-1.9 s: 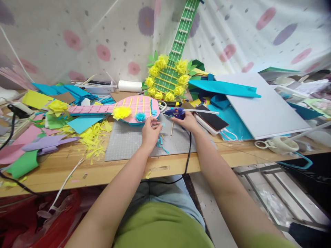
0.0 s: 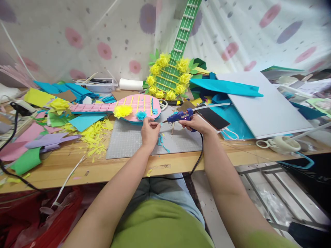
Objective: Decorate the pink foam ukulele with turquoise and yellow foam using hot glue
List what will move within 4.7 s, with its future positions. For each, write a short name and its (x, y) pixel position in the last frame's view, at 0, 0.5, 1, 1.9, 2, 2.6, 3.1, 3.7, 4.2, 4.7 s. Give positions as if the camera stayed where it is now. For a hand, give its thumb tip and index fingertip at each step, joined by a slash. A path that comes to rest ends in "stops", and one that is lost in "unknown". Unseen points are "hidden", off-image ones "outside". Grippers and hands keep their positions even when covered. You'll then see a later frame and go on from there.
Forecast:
left hand: (160, 125)/(154, 121) (161, 125)/(155, 121) (128, 112)/(117, 110) (128, 118)/(118, 115) (128, 119)/(118, 115) (138, 121)/(128, 115) (137, 121)/(126, 115) (135, 119)/(125, 116) (133, 117)/(125, 115) (123, 117)/(117, 112)
right hand: (178, 122)/(183, 125) (176, 116)/(180, 118) (176, 116)/(183, 116) (136, 116)/(133, 109) (137, 116)/(134, 109) (140, 116)/(138, 112) (141, 116)/(138, 113) (141, 116)/(138, 114) (139, 115)/(138, 114) (143, 108)/(141, 106)

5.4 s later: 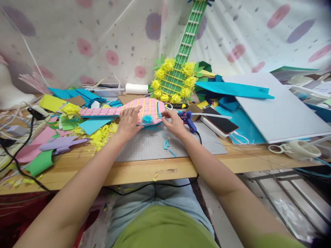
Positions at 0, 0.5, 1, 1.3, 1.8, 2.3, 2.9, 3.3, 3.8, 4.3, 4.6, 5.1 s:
left hand: (141, 125)/(141, 107) (144, 125)/(146, 109) (139, 123)/(143, 109) (139, 122)/(142, 111) (142, 124)/(140, 112) (142, 123)/(139, 109) (140, 115)/(136, 100) (134, 110)/(131, 99) (136, 111)/(135, 102) (148, 116)/(148, 107) (164, 118)/(160, 112) (166, 124)/(166, 121)
right hand: (163, 119)/(160, 115) (164, 119)/(162, 116) (164, 119)/(162, 116) (163, 119)/(162, 117) (163, 119)/(161, 117) (163, 119)/(161, 117) (167, 117)/(165, 115) (161, 114)/(158, 109) (163, 115)/(159, 108) (160, 111)/(164, 108) (164, 115)/(166, 112) (169, 124)/(167, 117)

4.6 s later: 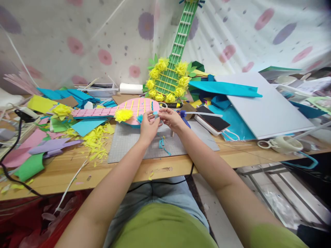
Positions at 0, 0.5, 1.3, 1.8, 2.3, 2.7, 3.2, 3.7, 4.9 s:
blue hot glue gun: (182, 114) (182, 114) (177, 115) (177, 118) (174, 120) (173, 120) (174, 119) (174, 119) (183, 109)
small turquoise foam strip: hidden (161, 122) (156, 126) (149, 122) (147, 121) (147, 121) (148, 120) (147, 121) (145, 121)
left hand: (158, 118)/(154, 112) (161, 124)/(160, 120) (159, 126)/(152, 120) (152, 123)/(146, 118) (148, 122)/(143, 117) (149, 123)/(144, 117) (150, 123)/(145, 118) (149, 123)/(144, 118) (149, 123)/(142, 119)
right hand: (158, 115)/(161, 111) (163, 123)/(162, 117) (173, 120)/(177, 119) (171, 123)/(175, 126) (167, 125)/(173, 124) (167, 125)/(172, 123) (168, 124)/(173, 122) (168, 125)/(173, 125) (174, 113)/(178, 118)

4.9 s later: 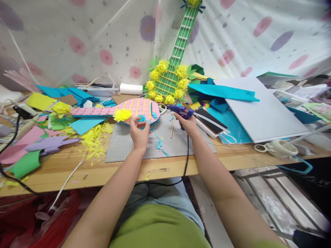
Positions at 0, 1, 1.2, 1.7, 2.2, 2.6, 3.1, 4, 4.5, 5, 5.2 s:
blue hot glue gun: (182, 111) (171, 121) (171, 121) (178, 113) stops
small turquoise foam strip: (143, 121) (144, 122) (144, 122) (139, 115) hidden hidden hidden (145, 118) stops
left hand: (148, 124)/(140, 119) (147, 125)/(141, 119) (146, 124)/(141, 119) (142, 116)/(135, 110) (145, 118)/(146, 99) (150, 117)/(155, 100) (148, 118)/(150, 112) (141, 119)/(143, 119) stops
right hand: (173, 115)/(176, 120) (164, 126)/(168, 125) (164, 128)/(167, 126) (172, 116)/(176, 119) (170, 126)/(177, 124) (152, 121)/(151, 113) (158, 115)/(159, 110) (149, 118)/(150, 114) stops

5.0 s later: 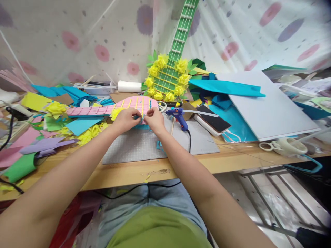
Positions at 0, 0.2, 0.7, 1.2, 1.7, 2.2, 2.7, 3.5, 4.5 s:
left hand: (139, 119)/(141, 118) (139, 119)/(141, 118) (138, 118)/(141, 118) (138, 118)/(141, 118) (141, 110)/(144, 109) (142, 107)/(145, 111) (136, 102)/(138, 98) (138, 112)/(141, 103) (148, 116)/(152, 104)
right hand: (146, 118)/(147, 114) (146, 118)/(147, 114) (144, 117)/(146, 114) (144, 117)/(146, 113) (147, 117)/(148, 112) (147, 117)/(150, 112) (158, 114)/(159, 109) (155, 113)/(153, 108) (154, 113)/(158, 108)

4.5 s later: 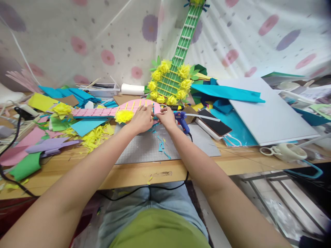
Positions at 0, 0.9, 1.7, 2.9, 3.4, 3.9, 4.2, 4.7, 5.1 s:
blue hot glue gun: (179, 116) (179, 116) (179, 117) (172, 117) (175, 114) (181, 114) stops
small turquoise foam strip: hidden hidden hidden (148, 116) (148, 116) (139, 111) (141, 114) hidden hidden
left hand: (152, 119)/(155, 107) (155, 114)/(149, 106) (145, 118)/(141, 106) (147, 119)/(144, 110) (148, 119)/(145, 110) (139, 111)/(135, 103) (140, 116)/(141, 103) (143, 115)/(148, 95) (144, 115)/(154, 97)
right hand: (157, 116)/(160, 111) (156, 112)/(162, 112) (174, 122)/(178, 123) (165, 122)/(168, 125) (169, 118)/(172, 124) (176, 117)/(180, 121) (176, 123)/(183, 120) (156, 117)/(160, 111) (147, 119)/(148, 113)

